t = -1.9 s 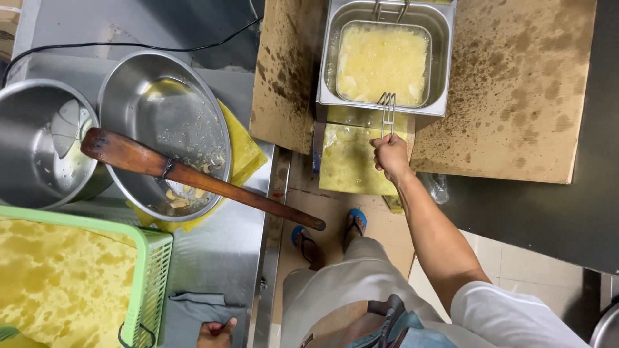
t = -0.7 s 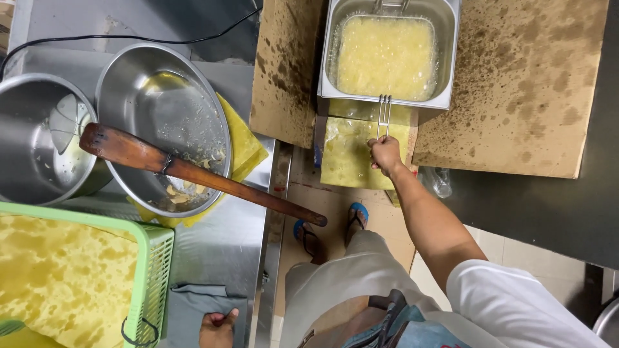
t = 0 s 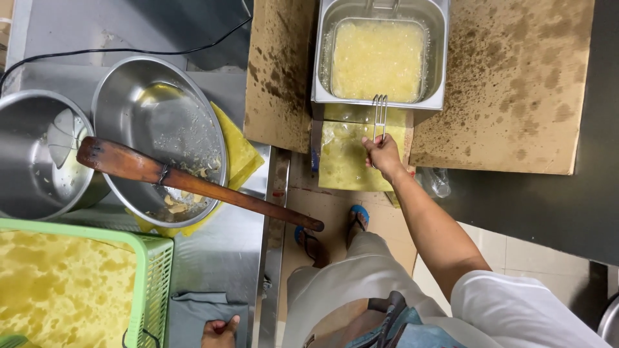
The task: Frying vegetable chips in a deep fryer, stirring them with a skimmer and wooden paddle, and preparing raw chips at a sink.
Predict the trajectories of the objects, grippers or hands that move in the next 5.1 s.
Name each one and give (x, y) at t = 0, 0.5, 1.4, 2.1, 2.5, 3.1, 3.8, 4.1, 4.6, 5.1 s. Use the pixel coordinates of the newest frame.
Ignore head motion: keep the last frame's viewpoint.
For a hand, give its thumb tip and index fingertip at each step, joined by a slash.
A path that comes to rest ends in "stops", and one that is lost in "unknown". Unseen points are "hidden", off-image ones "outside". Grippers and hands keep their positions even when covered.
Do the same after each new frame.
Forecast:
mesh skimmer with wooden paddle handle: (164, 175) (164, 175) (164, 175) (164, 175) (164, 175) (164, 175) (164, 175) (164, 174) (224, 172) (448, 148)
left hand: (238, 315)/(225, 327) (237, 316)/(224, 328) (238, 314)/(225, 327) (237, 315)/(225, 327) (237, 315)/(224, 327) (237, 314)/(224, 326) (241, 309)/(228, 318) (241, 310)/(230, 318) (236, 320)/(230, 331) (248, 308)/(233, 309)
right hand: (364, 138)/(378, 142) (370, 131)/(375, 139) (369, 129)/(372, 144) (370, 130)/(370, 144) (369, 130)/(371, 143) (369, 130)/(371, 144) (272, 204)/(278, 171) (253, 218)/(238, 185) (311, 253)/(292, 242) (488, 250)/(485, 234)

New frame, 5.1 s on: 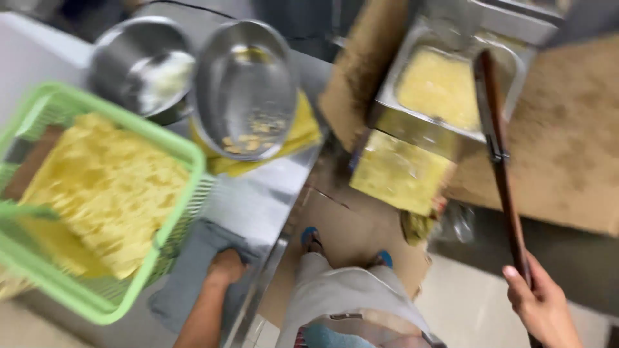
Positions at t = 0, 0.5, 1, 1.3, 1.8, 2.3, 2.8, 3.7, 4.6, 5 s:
mesh skimmer with wooden paddle handle: (498, 158) (543, 210) (512, 152) (526, 160) (515, 130) (545, 151) (521, 146) (520, 150) (537, 144) (506, 140)
left hand: (249, 266)/(234, 263) (364, 245)/(357, 240) (412, 194)/(404, 192) (414, 178)/(404, 172) (418, 175)/(413, 173) (417, 177)/(415, 176) stops
right hand: (508, 270)/(507, 257) (582, 319)/(589, 289) (539, 244)/(549, 220) (563, 270)/(573, 246) (538, 229)/(549, 206) (583, 273)/(599, 241) (561, 257)/(571, 226) (550, 265)/(565, 237) (593, 274)/(601, 238) (555, 249)/(563, 219)

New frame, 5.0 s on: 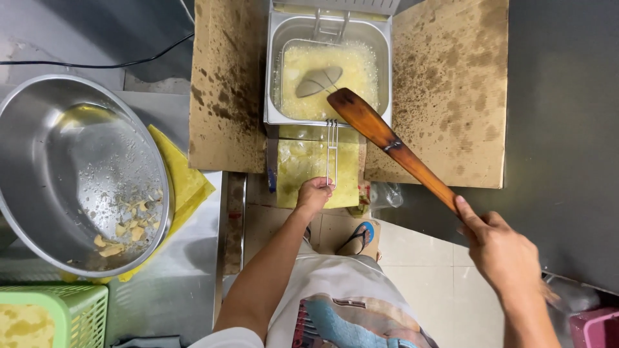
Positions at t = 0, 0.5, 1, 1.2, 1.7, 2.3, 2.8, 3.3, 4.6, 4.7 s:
mesh skimmer with wooden paddle handle: (393, 145) (455, 172) (436, 150) (427, 139) (405, 162) (407, 142) (427, 165) (415, 167) (438, 152) (451, 157)
right hand: (462, 230)/(461, 197) (554, 284)/(557, 244) (505, 258)/(510, 219) (475, 240)/(484, 208) (453, 259)/(458, 230) (441, 231)/(449, 208) (497, 276)/(498, 239) (496, 258)/(494, 226) (543, 254)/(543, 214) (572, 265)/(568, 225)

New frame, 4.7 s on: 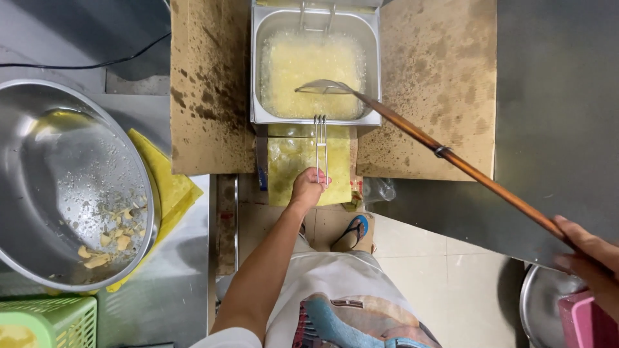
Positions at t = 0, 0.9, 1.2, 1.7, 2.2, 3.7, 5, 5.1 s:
mesh skimmer with wooden paddle handle: (441, 152) (431, 130) (425, 130) (418, 131) (381, 139) (397, 134) (425, 151) (437, 148)
right hand: (562, 258)/(558, 218) (533, 221)/(535, 186) (511, 224)/(514, 191) (508, 235)/(508, 198) (489, 221)/(460, 187) (451, 227)/(458, 197) (499, 259)/(501, 222) (526, 258)/(531, 221)

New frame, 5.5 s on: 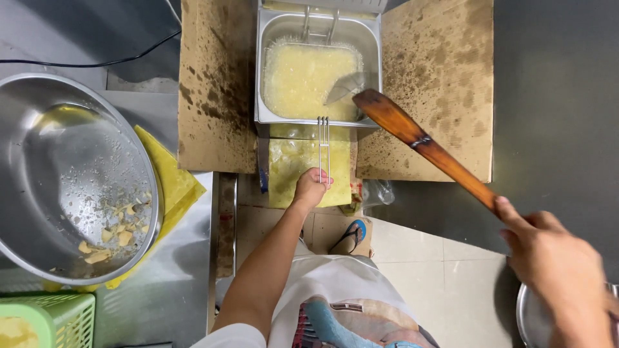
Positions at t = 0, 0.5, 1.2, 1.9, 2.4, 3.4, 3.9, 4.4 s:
mesh skimmer with wooden paddle handle: (421, 141) (428, 144) (394, 152) (406, 157) (396, 149) (406, 140) (376, 150) (378, 131)
right hand: (505, 237)/(502, 200) (506, 249)/(510, 215) (459, 240)/(460, 210) (478, 253)/(478, 222) (458, 240)/(459, 208) (458, 243)/(463, 214) (461, 244)/(444, 212) (425, 228)/(430, 202)

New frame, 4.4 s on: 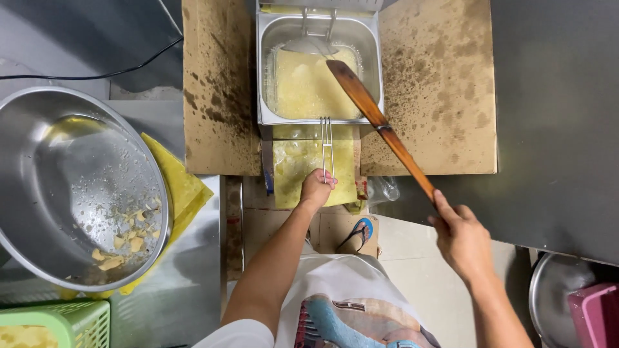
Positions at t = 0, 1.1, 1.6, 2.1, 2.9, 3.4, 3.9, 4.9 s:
mesh skimmer with wooden paddle handle: (382, 127) (407, 156) (416, 167) (431, 183) (413, 162) (234, 168) (132, 198) (109, 208)
left hand: (332, 186)/(331, 176) (329, 182)/(332, 176) (329, 179)/(329, 178) (323, 160)/(324, 160) (280, 305)/(285, 303) (209, 341)/(208, 332) outside outside
right hand: (433, 220)/(436, 194) (449, 255)/(455, 228) (463, 265)/(467, 238) (483, 283)/(484, 256) (451, 255)/(449, 231) (320, 267)/(311, 246) (227, 255)/(215, 228) (383, 340)/(388, 333)

